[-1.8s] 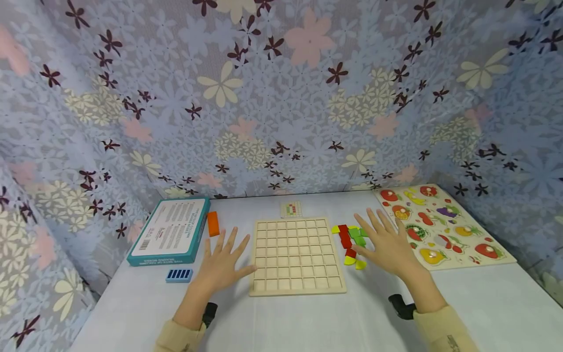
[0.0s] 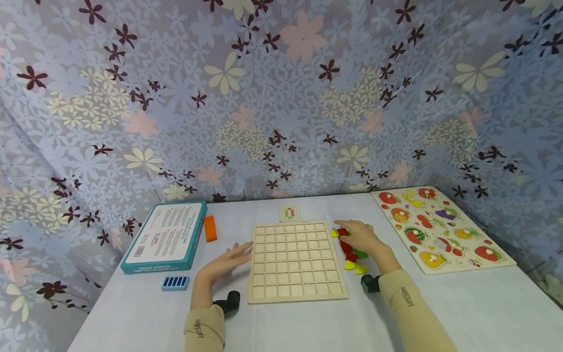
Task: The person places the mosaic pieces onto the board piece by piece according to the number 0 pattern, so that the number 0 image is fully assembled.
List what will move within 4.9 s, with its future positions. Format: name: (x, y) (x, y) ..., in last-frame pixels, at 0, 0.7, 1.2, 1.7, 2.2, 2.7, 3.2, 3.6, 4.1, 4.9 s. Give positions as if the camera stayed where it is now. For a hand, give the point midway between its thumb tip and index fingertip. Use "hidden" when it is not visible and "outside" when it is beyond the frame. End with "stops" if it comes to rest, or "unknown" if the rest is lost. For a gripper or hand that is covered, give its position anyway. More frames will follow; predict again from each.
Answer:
yellow mosaic piece: (334, 234) (334, 234) (335, 233) (336, 233) (337, 231) (322, 227) (309, 225) (300, 223) (292, 231) (282, 234)
left hand: (260, 247) (261, 264) stops
right hand: (343, 229) (339, 233) (339, 234) (342, 234) (340, 232) (326, 226) (313, 225) (304, 222) (297, 227) (288, 231)

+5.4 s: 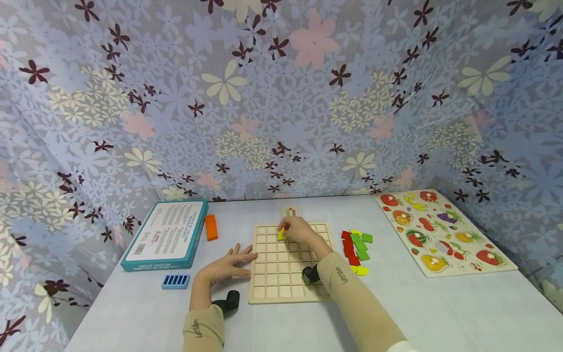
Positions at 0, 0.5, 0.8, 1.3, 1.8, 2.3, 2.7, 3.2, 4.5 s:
right hand: (287, 232) (289, 235) (289, 236) (290, 237) (293, 234) (301, 234) (307, 233) (316, 230) (348, 226)

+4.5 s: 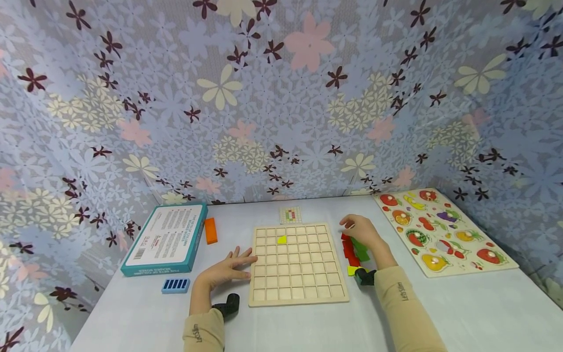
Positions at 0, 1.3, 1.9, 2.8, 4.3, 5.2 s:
yellow mosaic piece: hidden (355, 233) (353, 229) (333, 227) (308, 237) (301, 240)
right hand: (348, 227) (361, 232) (357, 228) (338, 223) (316, 234) (310, 237)

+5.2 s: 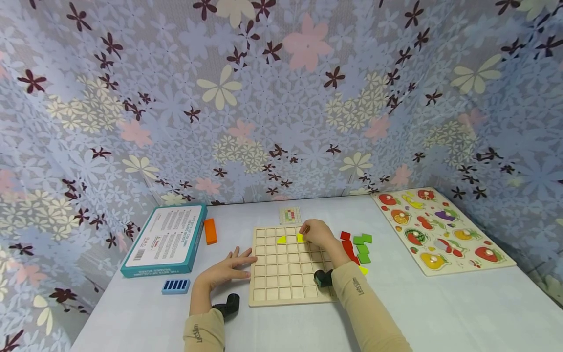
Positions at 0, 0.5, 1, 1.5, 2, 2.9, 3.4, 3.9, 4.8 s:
right hand: (309, 235) (309, 235) (308, 235) (313, 232) (323, 230) (342, 228) (349, 232) (350, 234) (344, 226)

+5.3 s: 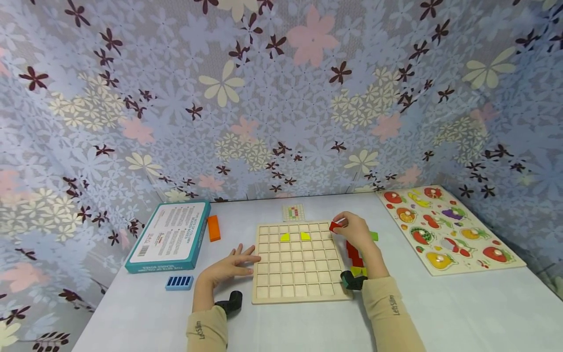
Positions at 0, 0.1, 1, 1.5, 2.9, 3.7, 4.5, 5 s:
red square mosaic piece: (334, 226) (333, 226) (313, 232) (304, 230) (295, 235) stops
right hand: (340, 224) (338, 225) (318, 229) (309, 228) (302, 232) (304, 230) stops

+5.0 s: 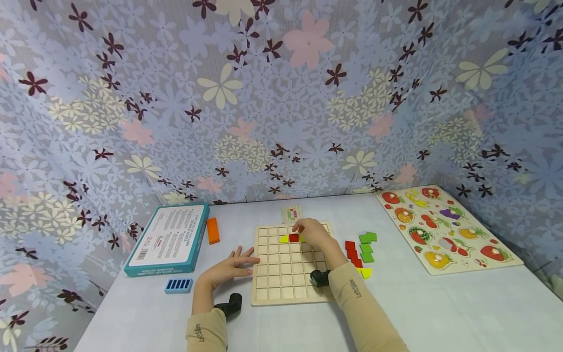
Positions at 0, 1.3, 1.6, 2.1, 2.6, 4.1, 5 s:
red square mosaic piece: (350, 245) (350, 245) (350, 245) (350, 245) (350, 245) (340, 230) (316, 231)
right hand: (306, 232) (333, 231) (341, 230) (347, 236) (354, 241) (342, 228) (321, 230)

